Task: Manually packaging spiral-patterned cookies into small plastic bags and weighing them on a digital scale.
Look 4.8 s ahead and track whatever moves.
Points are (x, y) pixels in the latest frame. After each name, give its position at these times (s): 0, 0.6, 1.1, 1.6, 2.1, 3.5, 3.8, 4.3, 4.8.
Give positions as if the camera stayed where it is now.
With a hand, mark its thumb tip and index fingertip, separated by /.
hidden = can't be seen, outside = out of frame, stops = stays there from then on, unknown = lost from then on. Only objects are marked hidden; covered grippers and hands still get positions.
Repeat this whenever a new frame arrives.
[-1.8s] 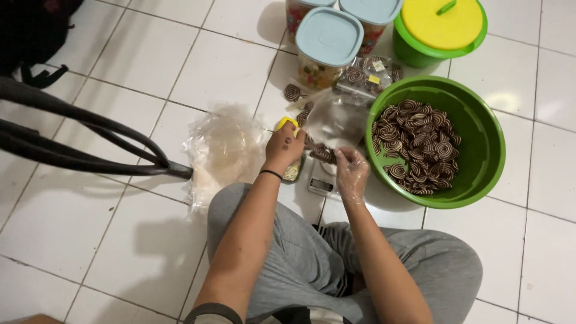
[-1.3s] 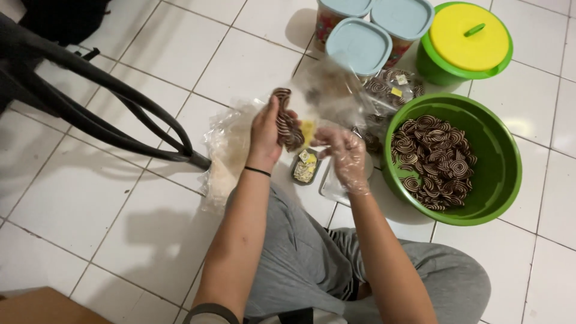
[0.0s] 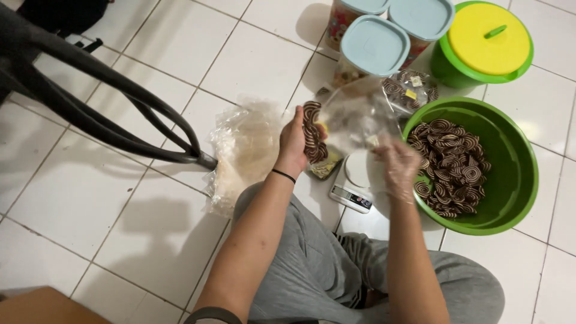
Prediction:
clear plastic bag of spiral cookies: (331, 128) (370, 163) (377, 172) (367, 172) (363, 175) (355, 155) (389, 178) (392, 188) (388, 253)
small square paper label: (373, 141) (411, 164) (411, 177) (378, 175) hidden (347, 163) hidden hidden hidden
left hand: (296, 106)/(313, 119) (353, 131)/(356, 147) (363, 137)/(367, 152) (364, 142)/(368, 157) (372, 145)/(366, 158) (333, 135)/(347, 148) (379, 155)/(363, 144) (384, 168)/(392, 171) (434, 235)/(412, 220)
right hand: (384, 144)/(379, 145) (415, 170)/(420, 164) (414, 180)/(416, 175) (383, 177)/(385, 174) (363, 173)/(368, 176) (395, 184)/(395, 174) (432, 176)/(426, 179) (434, 186)/(429, 188) (471, 180)/(445, 156)

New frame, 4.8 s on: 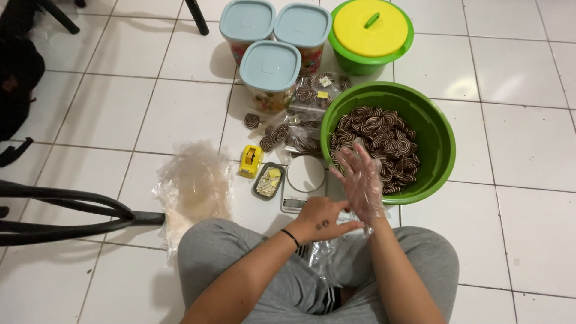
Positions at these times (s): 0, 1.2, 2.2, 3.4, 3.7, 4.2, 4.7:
clear plastic bag of spiral cookies: (328, 252) (342, 252) (343, 250) (325, 257) (335, 254) (326, 231) (315, 170)
left hand: (359, 222)/(344, 213) (360, 215)/(347, 215) (359, 206)/(350, 220) (359, 222)/(345, 233) (362, 210)/(347, 206) (343, 183)/(332, 195) (284, 143)/(297, 152)
right hand: (376, 160)/(356, 144) (324, 180)/(354, 139) (334, 159)/(361, 132) (366, 162)/(375, 124) (405, 159)/(376, 130) (366, 150)/(357, 142) (327, 173)/(324, 172)

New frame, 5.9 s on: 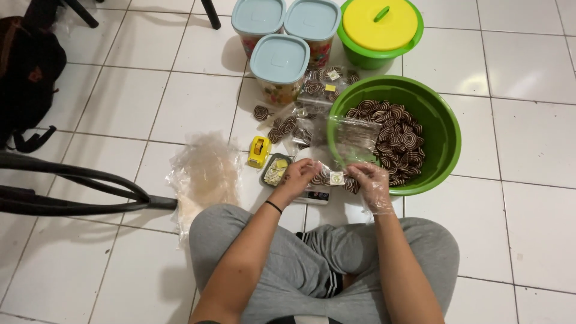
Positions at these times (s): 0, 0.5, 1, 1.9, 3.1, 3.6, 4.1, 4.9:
clear plastic bag of spiral cookies: (340, 165) (334, 169) (336, 174) (334, 186) (334, 165) (343, 165) (333, 162) (333, 163)
small square paper label: (337, 178) (333, 182) (331, 190) (330, 198) (334, 183) (341, 180) hidden hidden
left hand: (320, 168)/(318, 166) (322, 173)/(322, 171) (319, 176)/(323, 171) (328, 179)/(330, 173) (318, 160)/(321, 154) (323, 166)/(326, 164) (316, 151)/(321, 146) (303, 144)/(317, 146)
right hand: (344, 169)/(346, 166) (342, 177)/(342, 173) (348, 179)/(345, 175) (347, 180)/(347, 176) (357, 155)/(357, 151) (373, 147)/(378, 145) (351, 162)/(350, 155) (360, 157)/(349, 154)

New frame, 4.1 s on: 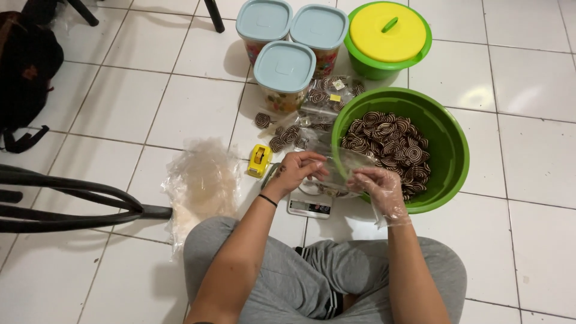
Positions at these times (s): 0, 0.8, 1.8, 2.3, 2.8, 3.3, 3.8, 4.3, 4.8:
left hand: (321, 165)/(326, 159) (308, 157)/(323, 159) (328, 181)/(332, 172) (322, 168)/(323, 159) (325, 168)/(317, 146) (320, 174)/(324, 175) (313, 159)/(317, 155) (309, 155)/(318, 152) (317, 165)/(316, 151)
right hand: (357, 177)/(356, 170) (366, 172)/(355, 169) (338, 187)/(338, 183) (363, 168)/(361, 167) (358, 171)/(357, 170) (352, 177)/(351, 174) (362, 171)/(361, 169) (364, 174)/(360, 167) (356, 176)/(358, 162)

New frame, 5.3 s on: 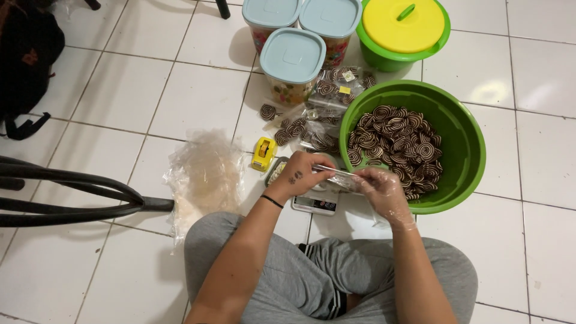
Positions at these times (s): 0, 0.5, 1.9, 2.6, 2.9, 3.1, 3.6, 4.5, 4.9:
clear plastic bag of spiral cookies: (338, 182) (344, 174) (340, 178) (341, 176) (341, 176) (341, 180) (340, 179) (335, 186) (323, 198)
small square paper label: hidden hidden (336, 188) (339, 186) (339, 185) (340, 189) (339, 185) (335, 190) (328, 203)
left hand: (333, 175)/(335, 170) (324, 157)/(331, 154) (316, 164)/(325, 158) (321, 159)/(328, 150) (315, 163)/(324, 158) (322, 170)/(319, 170) (318, 161)/(323, 153) (323, 172)/(327, 169) (324, 185)/(326, 184)
right hand: (354, 181)/(355, 175) (370, 171)/(371, 165) (369, 177)/(368, 169) (369, 174)/(368, 167) (363, 174)/(366, 165) (362, 175)/(365, 165) (368, 170)/(366, 165) (354, 179)/(355, 173) (336, 196)/(335, 190)

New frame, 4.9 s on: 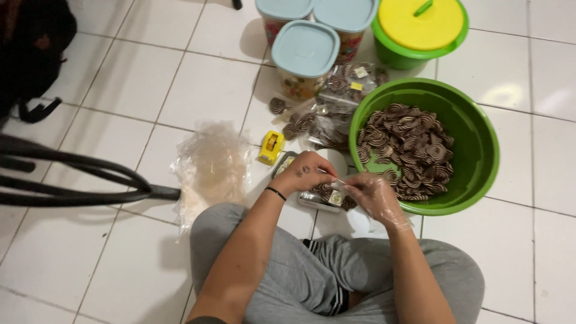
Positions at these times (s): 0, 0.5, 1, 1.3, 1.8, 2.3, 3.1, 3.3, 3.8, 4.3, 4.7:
clear plastic bag of spiral cookies: (331, 193) (314, 195) (303, 157) (268, 117) (267, 122) (265, 121) (268, 124) (266, 125) (267, 124) (269, 124) (286, 138)
yellow tape dispenser: (271, 147) (265, 149) (273, 148) (269, 151) (259, 147) (261, 147) (264, 156) (262, 156) (263, 155) (264, 153) (269, 153)
small square paper label: (336, 198) (312, 201) hidden hidden hidden hidden hidden hidden hidden hidden hidden
left hand: (332, 180)/(334, 179) (269, 157)/(259, 154) (266, 155)/(265, 155) (261, 151)/(266, 154) (254, 151)/(254, 153) (259, 147)/(261, 154) (258, 148)/(259, 150) (260, 152)/(260, 152) (253, 158)/(255, 159) (250, 148)/(252, 151) (271, 141)/(270, 139)
right hand: (344, 192)/(343, 185) (321, 194)/(322, 182) (303, 160)/(298, 156) (263, 132)/(268, 135) (264, 141)/(269, 141) (266, 138)/(269, 146) (270, 146)/(272, 148) (268, 146)/(271, 146) (270, 146)/(272, 148) (272, 145)/(274, 143) (297, 147)/(292, 144)

